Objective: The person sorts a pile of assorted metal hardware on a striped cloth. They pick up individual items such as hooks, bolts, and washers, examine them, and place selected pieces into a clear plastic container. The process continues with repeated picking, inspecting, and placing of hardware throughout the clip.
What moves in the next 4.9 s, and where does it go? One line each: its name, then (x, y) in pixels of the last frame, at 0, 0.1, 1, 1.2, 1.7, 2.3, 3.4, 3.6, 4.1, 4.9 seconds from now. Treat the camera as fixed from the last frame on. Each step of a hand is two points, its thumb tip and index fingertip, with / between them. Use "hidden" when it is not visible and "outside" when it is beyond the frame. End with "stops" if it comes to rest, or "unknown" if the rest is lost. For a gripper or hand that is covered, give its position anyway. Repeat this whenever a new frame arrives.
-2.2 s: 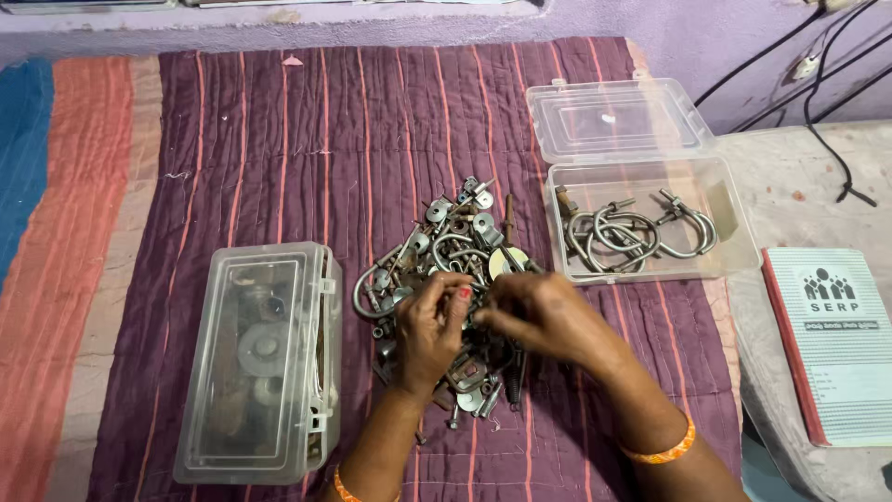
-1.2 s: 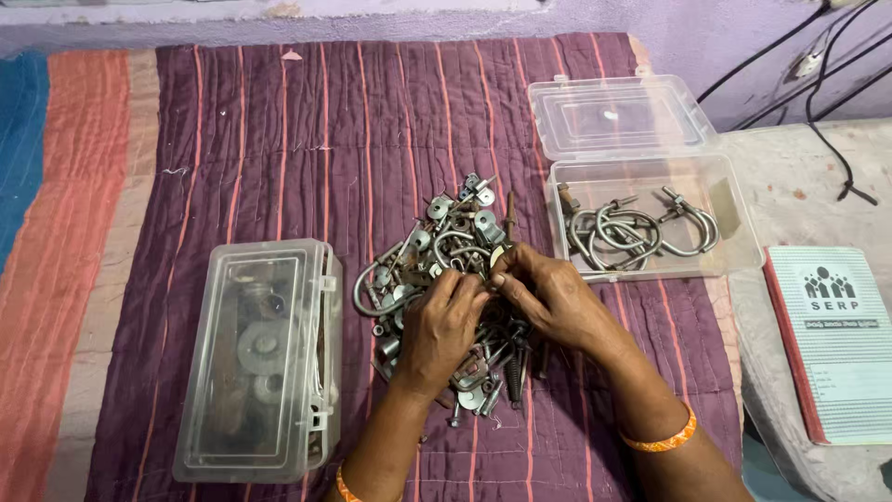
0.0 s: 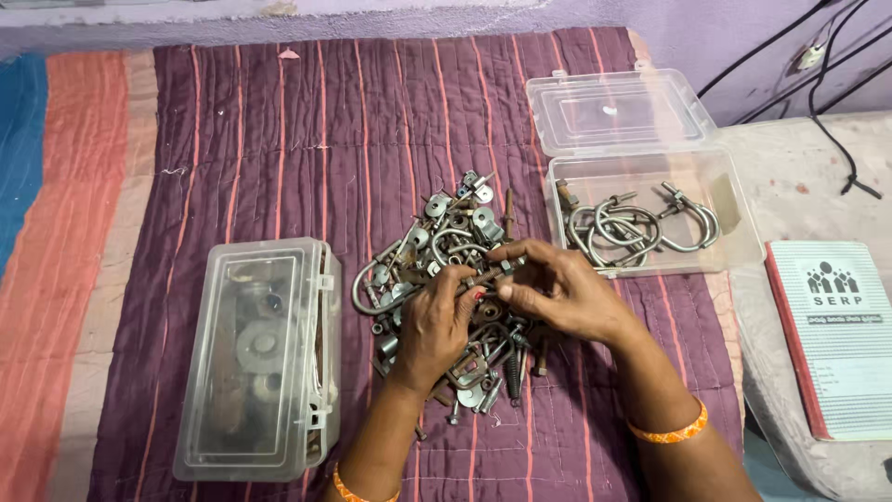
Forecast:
rusty bolt with hex nut: (484, 279) (485, 280) (482, 288) (484, 281) (483, 281) (497, 287) (492, 296) (494, 304) (492, 287) (499, 303)
left hand: (478, 285)/(470, 275) (480, 288)/(471, 276) (455, 277)/(473, 284) (449, 280)/(463, 275) (463, 283)/(458, 271) (481, 293)/(477, 279) (490, 312)/(499, 295) (493, 316)/(504, 329) (493, 302)/(491, 294) (505, 319)/(507, 319)
right hand: (507, 289)/(497, 262) (506, 275)/(499, 262) (506, 280)/(503, 275) (514, 266)/(510, 266) (507, 267)/(505, 275) (519, 250)/(511, 271) (493, 290)/(508, 297) (499, 296)/(509, 302) (493, 279)/(504, 281) (506, 294)/(518, 309)

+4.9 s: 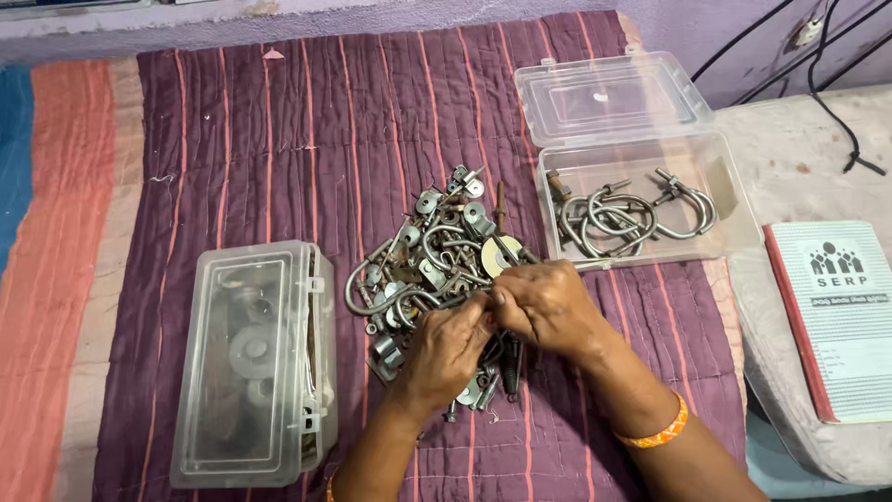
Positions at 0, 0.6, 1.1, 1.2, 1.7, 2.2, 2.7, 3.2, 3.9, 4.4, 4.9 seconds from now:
rusty bolt with hex nut: (489, 298) (487, 280) (484, 288) (484, 289) (471, 307) (477, 290) (471, 292) (470, 298) (469, 295) (470, 294) (462, 294)
left hand: (495, 314)/(498, 315) (479, 303)/(474, 279) (483, 296)/(466, 300) (483, 297)/(466, 305) (465, 318)/(471, 339) (478, 299)/(464, 283) (452, 285)/(443, 302) (451, 283)/(439, 307) (442, 279)/(438, 296) (451, 282)/(438, 307) (441, 278)/(436, 300)
right hand: (495, 289)/(508, 303) (498, 253)/(503, 264) (488, 262)/(497, 283) (486, 263)/(498, 288) (480, 299)/(499, 306) (493, 273)/(497, 271) (484, 282)/(486, 280) (486, 311)/(491, 301) (484, 305)/(479, 289) (482, 277)/(496, 301) (477, 289)/(489, 291)

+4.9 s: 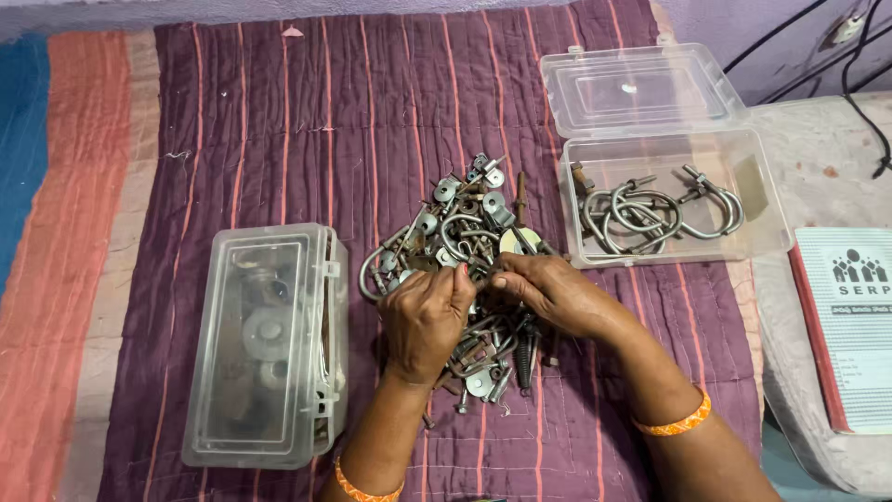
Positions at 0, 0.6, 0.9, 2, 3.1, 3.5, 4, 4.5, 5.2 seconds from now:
rusty bolt with hex nut: (482, 283) (498, 278) (507, 281) (505, 285) (497, 277) (488, 281) (505, 280) (499, 281) (496, 276)
left hand: (462, 266)/(456, 287) (504, 293)/(480, 261) (502, 288)/(493, 282) (505, 291)/(500, 304) (498, 282)/(479, 284) (489, 285)/(484, 290) (501, 287)/(489, 281) (498, 285)/(482, 286) (485, 282)/(482, 274)
right hand: (497, 279)/(508, 281) (515, 248)/(527, 274) (514, 252)/(541, 289) (510, 268)/(530, 283) (502, 257)/(509, 274) (493, 278)/(515, 278) (503, 255)/(515, 280) stops

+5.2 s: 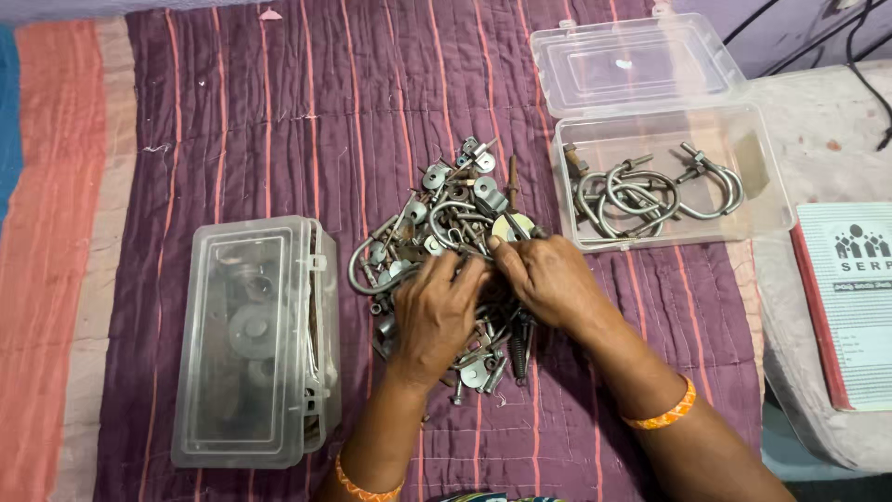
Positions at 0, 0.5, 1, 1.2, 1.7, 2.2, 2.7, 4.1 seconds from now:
rusty bolt with hex nut: (492, 268) (491, 268) (490, 275) (492, 277) (501, 271) (498, 273) (469, 292) (492, 259)
left hand: (480, 275)/(478, 266) (488, 274)/(476, 272) (491, 283)/(475, 282) (500, 288)/(487, 284) (493, 281)/(492, 268) (490, 283)/(494, 260) (453, 262)/(454, 289) (485, 273)/(480, 262)
right hand: (497, 245)/(516, 271) (497, 243)/(511, 269) (495, 255)/(511, 270) (498, 261)/(518, 275) (523, 240)/(525, 267) (515, 268)/(493, 262) (483, 302)/(472, 295) (500, 231)/(507, 254)

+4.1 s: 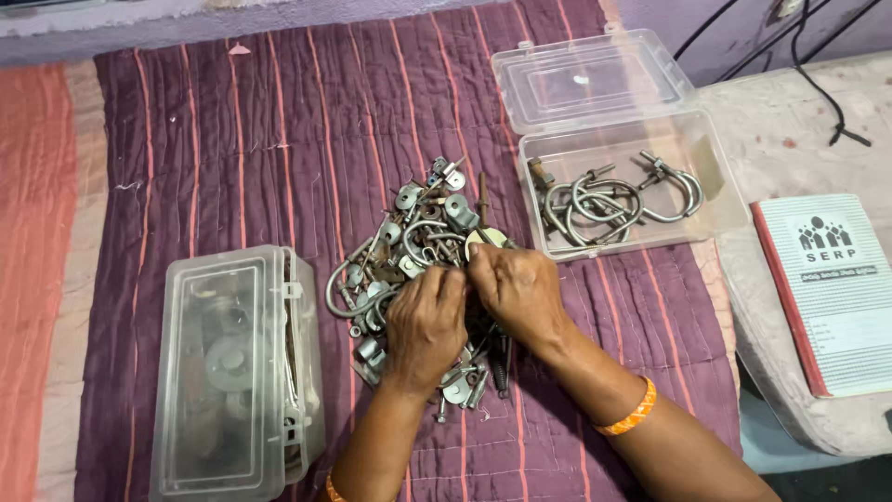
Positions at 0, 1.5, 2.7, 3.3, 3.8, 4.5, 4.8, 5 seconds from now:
rusty bolt with hex nut: (467, 275) (474, 304) (466, 295) (472, 292) (462, 292) (464, 282) stops
left hand: (462, 288)/(456, 278) (460, 305)/(471, 325) (458, 299)/(462, 327) (460, 299)/(460, 328) (448, 292)/(442, 280) stops
right hand: (473, 247)/(482, 269) (495, 310)/(476, 298) (483, 304)/(474, 290) (505, 285)/(487, 278) (478, 287)/(469, 283) (488, 275)/(478, 270) stops

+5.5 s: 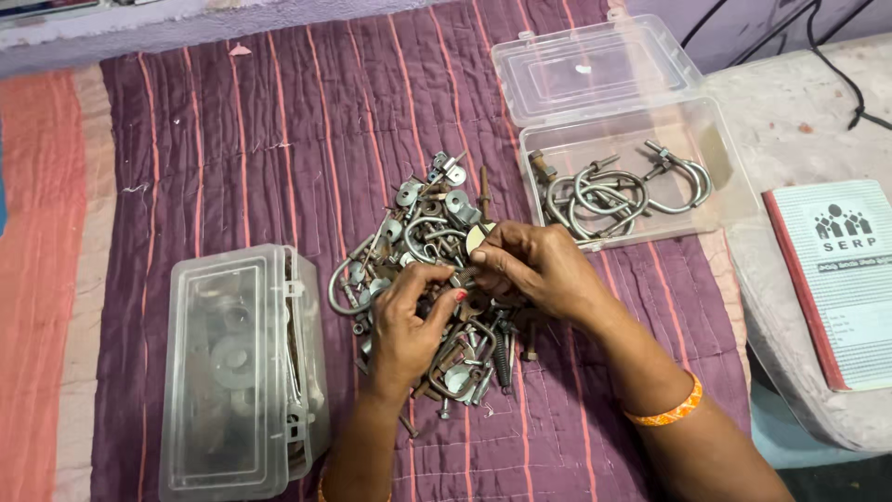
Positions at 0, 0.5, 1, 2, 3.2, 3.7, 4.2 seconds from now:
rusty bolt with hex nut: (468, 275) (468, 271) (469, 269) (608, 169) stops
silver U-bolt: (421, 227) (421, 227) (421, 227) (421, 227) (459, 274) (455, 279) (456, 283)
left hand: (457, 289)/(446, 273) (456, 284)/(445, 265) (457, 281)/(447, 261) (420, 269)/(427, 239) (438, 277)/(439, 274) stops
right hand: (481, 255)/(486, 264) (487, 255)/(482, 255) (498, 254)/(487, 246) (622, 171)/(634, 150) (463, 285)/(460, 264) (468, 283)/(466, 269) (468, 285)/(470, 276)

